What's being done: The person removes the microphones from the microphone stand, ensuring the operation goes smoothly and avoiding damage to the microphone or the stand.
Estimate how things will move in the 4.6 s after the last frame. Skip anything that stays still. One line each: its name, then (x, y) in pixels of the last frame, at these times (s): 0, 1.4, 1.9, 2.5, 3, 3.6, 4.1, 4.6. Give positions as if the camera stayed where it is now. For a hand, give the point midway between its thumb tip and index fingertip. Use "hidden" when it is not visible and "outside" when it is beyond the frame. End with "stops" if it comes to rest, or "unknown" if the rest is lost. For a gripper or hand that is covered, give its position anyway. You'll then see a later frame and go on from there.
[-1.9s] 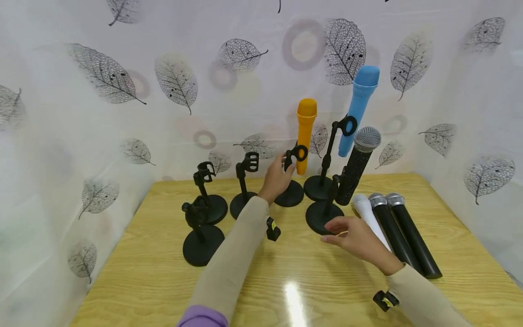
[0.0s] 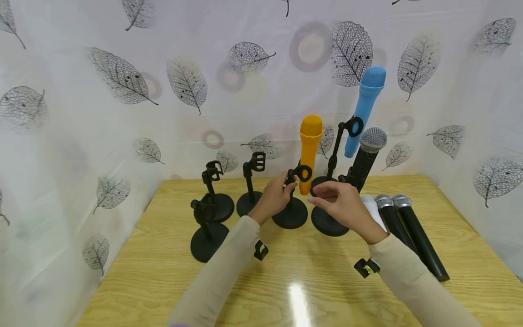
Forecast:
orange microphone: (309, 153) (304, 175) (302, 182) (298, 187) (297, 188) (298, 182) (300, 179) (304, 169)
short black stand with ring clip: (290, 200) (284, 223) (282, 233) (279, 237) stops
left hand: (296, 182) (291, 207) (289, 217) (285, 212) stops
right hand: (311, 197) (303, 191) (298, 193) (294, 201) (294, 200) (295, 198) (297, 196) (299, 188)

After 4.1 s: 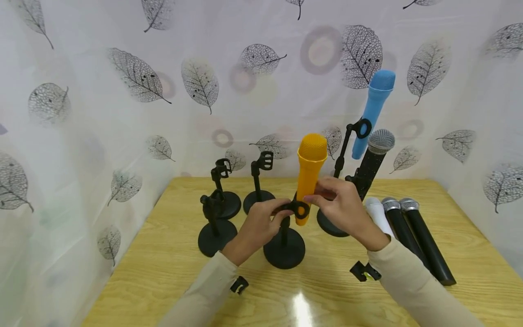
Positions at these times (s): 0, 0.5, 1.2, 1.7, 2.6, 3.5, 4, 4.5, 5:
orange microphone: (308, 177) (312, 168) (343, 151) (353, 163) (357, 225) (374, 259) (377, 258) (375, 248) (374, 242)
short black stand with ring clip: (284, 235) (285, 235) (284, 235) (285, 235) (285, 234) (266, 231) (258, 228) (257, 226) (258, 223)
left hand: (293, 208) (293, 208) (292, 208) (293, 210) (291, 227) (271, 223) (262, 221) (261, 219) (261, 215)
right hand: (304, 195) (307, 187) (329, 168) (343, 180) (354, 230) (370, 256) (374, 260) (374, 252) (373, 244)

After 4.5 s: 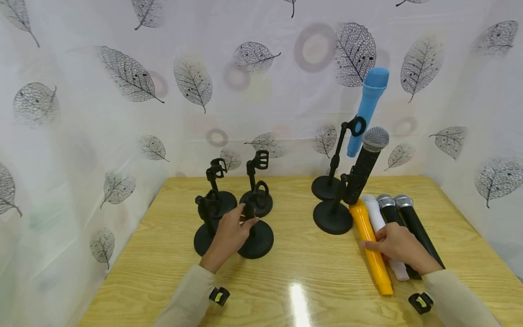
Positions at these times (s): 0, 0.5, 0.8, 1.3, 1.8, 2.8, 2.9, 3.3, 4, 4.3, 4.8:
orange microphone: (370, 245) (368, 238) (367, 235) (370, 232) (371, 237) stops
speckled black microphone with silver head: (364, 165) (364, 165) (364, 165) (364, 165) (364, 165) (365, 165) (365, 165) (360, 169) (345, 181) (338, 186) (331, 192)
short black stand with double ring clip: (335, 206) (335, 206) (335, 206) (335, 206) (335, 206) (337, 207) (337, 207) (332, 211) (318, 222) (312, 226) (306, 232)
left hand: (257, 219) (257, 215) (256, 215) (261, 234) (317, 219) (347, 184) (347, 185) (341, 187) (327, 206) (320, 212) (314, 218)
right hand: (370, 249) (368, 241) (367, 240) (369, 233) (369, 231) (342, 241) (341, 241) (343, 241) (348, 227) (347, 217) (335, 203)

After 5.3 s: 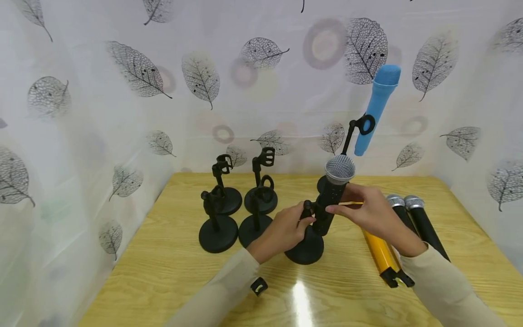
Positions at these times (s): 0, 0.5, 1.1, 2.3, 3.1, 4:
speckled black microphone with silver head: (331, 195) (326, 197) (325, 198) (328, 194) (334, 186) (341, 181)

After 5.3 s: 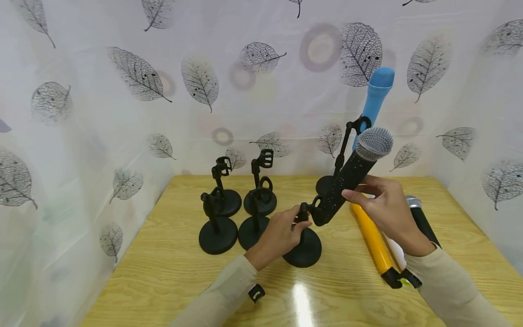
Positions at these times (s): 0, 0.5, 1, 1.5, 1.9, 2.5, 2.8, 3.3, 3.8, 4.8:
speckled black microphone with silver head: (351, 176) (356, 175) (361, 172) (364, 171) (366, 170) (370, 165) (371, 165) (394, 158) (377, 184) (356, 226)
short black stand with double ring clip: (302, 236) (303, 235) (302, 235) (302, 236) (302, 236) (303, 235) (303, 236) (302, 232) (302, 221) (301, 201)
left hand: (309, 223) (309, 223) (310, 223) (309, 222) (309, 223) (310, 223) (310, 222) (310, 218) (309, 204) (307, 184)
right hand: (343, 186) (348, 184) (351, 182) (352, 181) (355, 180) (359, 175) (360, 174) (378, 170) (372, 188) (356, 223)

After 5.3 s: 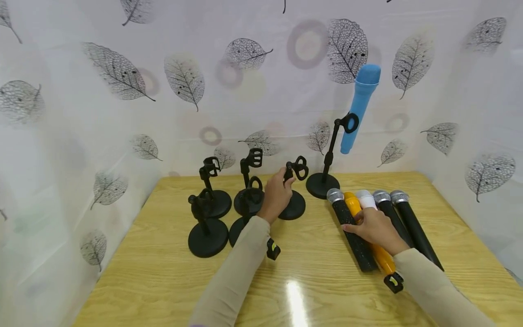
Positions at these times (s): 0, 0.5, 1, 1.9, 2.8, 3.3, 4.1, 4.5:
speckled black microphone with silver head: (351, 229) (354, 228) (358, 228) (359, 226) (358, 221) stops
tall black stand with ring clip: (328, 161) (328, 161) (328, 161) (328, 161) (329, 161) (327, 161) (327, 168) (329, 173)
left hand: (294, 175) (290, 168) (288, 167) (326, 179) (331, 153) (330, 155) (332, 167) (333, 173)
right hand: (350, 225) (352, 228) (355, 228) (353, 221) (339, 224) (336, 223) stops

